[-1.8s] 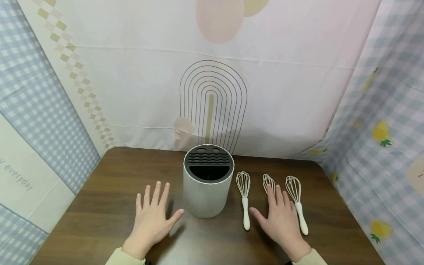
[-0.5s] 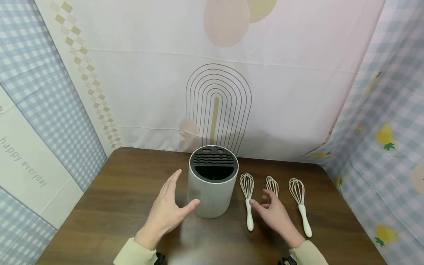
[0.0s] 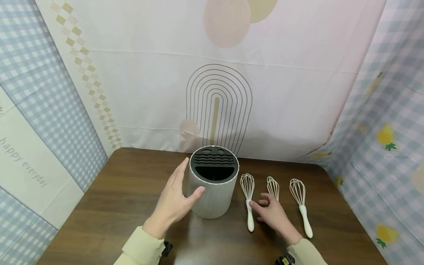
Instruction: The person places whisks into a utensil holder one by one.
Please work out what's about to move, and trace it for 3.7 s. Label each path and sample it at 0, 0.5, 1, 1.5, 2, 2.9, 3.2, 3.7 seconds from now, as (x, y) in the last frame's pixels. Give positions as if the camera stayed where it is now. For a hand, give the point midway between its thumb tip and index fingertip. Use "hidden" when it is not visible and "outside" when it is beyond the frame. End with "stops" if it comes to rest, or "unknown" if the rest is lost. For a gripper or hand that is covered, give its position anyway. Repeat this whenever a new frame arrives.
white balloon whisk: (249, 201) (249, 201) (249, 201) (251, 201) (250, 201) (263, 171) (263, 158) (261, 150)
left hand: (197, 172) (201, 164) stops
right hand: (257, 197) (253, 200) (251, 204) (251, 205) (251, 205) (262, 175) (262, 161) (259, 152)

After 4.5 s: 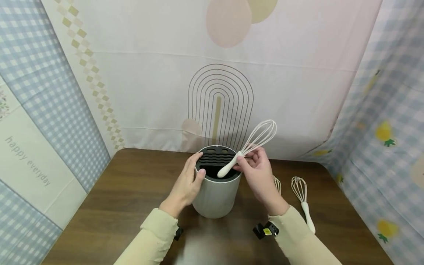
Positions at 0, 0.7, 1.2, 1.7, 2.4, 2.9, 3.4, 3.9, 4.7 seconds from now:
white balloon whisk: (244, 151) (229, 154) (226, 157) (226, 164) (220, 167) (217, 168) stops
right hand: (243, 152) (234, 152) (232, 154) (231, 155) (227, 158) (250, 164) (281, 180) (298, 189) (305, 199)

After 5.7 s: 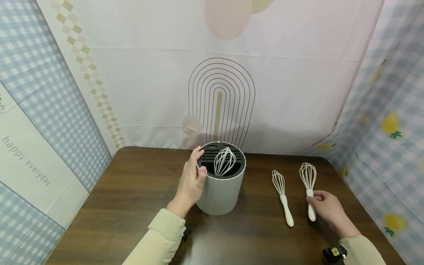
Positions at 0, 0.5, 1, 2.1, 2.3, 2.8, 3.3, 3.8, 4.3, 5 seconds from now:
white balloon whisk: (309, 191) (300, 169) (283, 157) (246, 150) (238, 152) (228, 156) (231, 162) (235, 163) stops
right hand: (310, 194) (299, 173) (281, 162) (243, 157) (235, 159) (228, 161) (231, 157) (240, 155) (259, 159) (282, 180)

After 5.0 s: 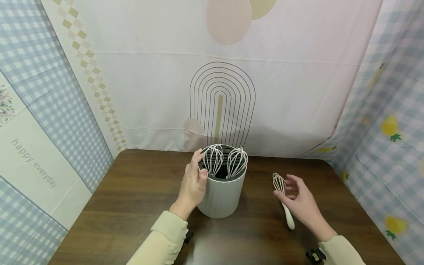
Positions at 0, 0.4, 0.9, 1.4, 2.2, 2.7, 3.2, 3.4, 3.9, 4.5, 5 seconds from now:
slim white whisk: (283, 200) (283, 200) (283, 200) (284, 200) (284, 199) (289, 192) (285, 179) (284, 172) (283, 158) (275, 146) (253, 154)
right hand: (282, 183) (288, 191) (289, 195) (288, 200) (287, 203) (289, 196) (281, 183) (279, 177) (276, 160) (265, 148) (247, 156)

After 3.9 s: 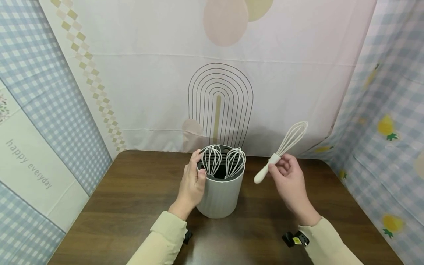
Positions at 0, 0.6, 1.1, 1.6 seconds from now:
slim white whisk: (277, 155) (268, 144) (247, 152) (244, 155)
right hand: (274, 159) (263, 147) (244, 156) (245, 155)

